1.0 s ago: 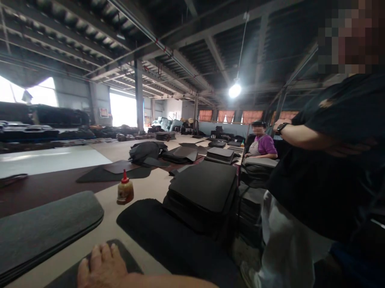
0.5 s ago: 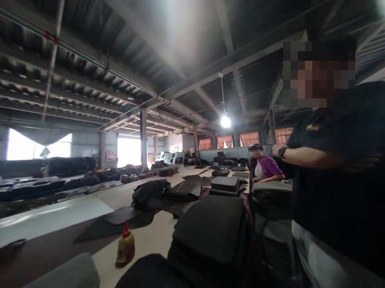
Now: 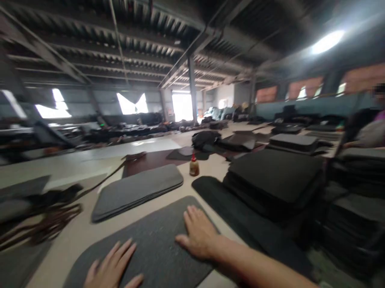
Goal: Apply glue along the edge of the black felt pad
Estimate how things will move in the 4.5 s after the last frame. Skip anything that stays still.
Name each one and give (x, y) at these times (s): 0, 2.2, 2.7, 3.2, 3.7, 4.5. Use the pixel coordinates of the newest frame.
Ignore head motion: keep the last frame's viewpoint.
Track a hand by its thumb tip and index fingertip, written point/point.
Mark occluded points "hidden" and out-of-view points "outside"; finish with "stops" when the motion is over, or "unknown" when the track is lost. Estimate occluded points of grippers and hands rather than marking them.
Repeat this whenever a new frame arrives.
gray felt pad: (150, 252) (131, 154) (148, 185) stops

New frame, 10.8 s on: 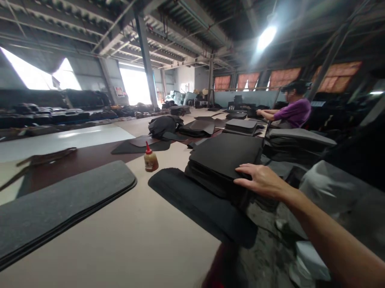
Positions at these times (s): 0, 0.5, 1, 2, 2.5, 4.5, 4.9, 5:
black felt pad: (229, 154) (228, 151) (184, 204) outside outside outside stops
glue bottle with red nozzle: (150, 160) (150, 160) (150, 160) (150, 160) (150, 160) hidden (97, 224) (61, 286)
right hand: (236, 179)/(235, 170) (239, 169)/(235, 164) (180, 267)/(147, 235) outside/(162, 269) outside/(165, 264) unknown

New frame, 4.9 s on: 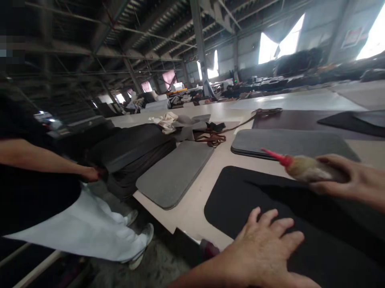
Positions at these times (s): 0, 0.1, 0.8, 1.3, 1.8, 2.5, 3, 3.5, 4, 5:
glue bottle with red nozzle: (308, 169) (283, 183) (249, 203) (242, 203) (233, 202) (235, 175) (241, 159) (256, 158) (316, 169) outside
left hand: outside/(311, 236) outside/(309, 236) outside/(310, 231) outside/(307, 233) outside/(307, 235) outside/(308, 236) (293, 256)/(309, 238) (288, 247)/(299, 235) (268, 238)/(281, 220) (255, 210)/(247, 184)
right hand: (312, 177)/(314, 161) (286, 190)/(285, 174) (250, 210)/(247, 193) (240, 207)/(239, 196) (234, 205)/(234, 199) (234, 177)/(235, 173) (241, 160)/(243, 155) (256, 158)/(254, 153) (317, 170)/(313, 161) outside

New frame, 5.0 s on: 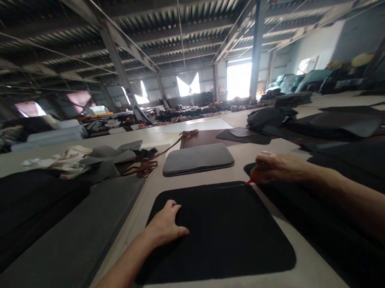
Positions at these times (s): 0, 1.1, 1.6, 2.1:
glue bottle with red nozzle: (262, 174) (347, 257) (330, 262) (228, 247)
left hand: (187, 231)/(180, 206) (189, 230)/(181, 204) (189, 229)/(183, 205) (176, 215)/(181, 202)
right hand: (266, 174)/(262, 169) (347, 260)/(340, 246) (333, 268)/(318, 247) (229, 252)/(227, 238)

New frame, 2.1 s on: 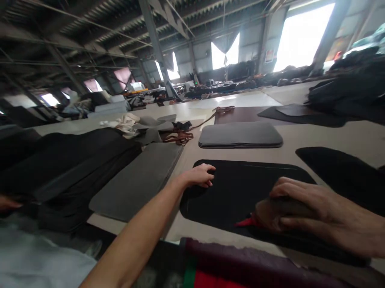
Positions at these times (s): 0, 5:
glue bottle with red nozzle: (277, 214) (352, 107)
thin black fabric piece: (343, 172) (380, 192)
left hand: (214, 178)/(217, 170) (309, 158)/(354, 194)
right hand: (280, 218)/(275, 207) outside/(379, 228)

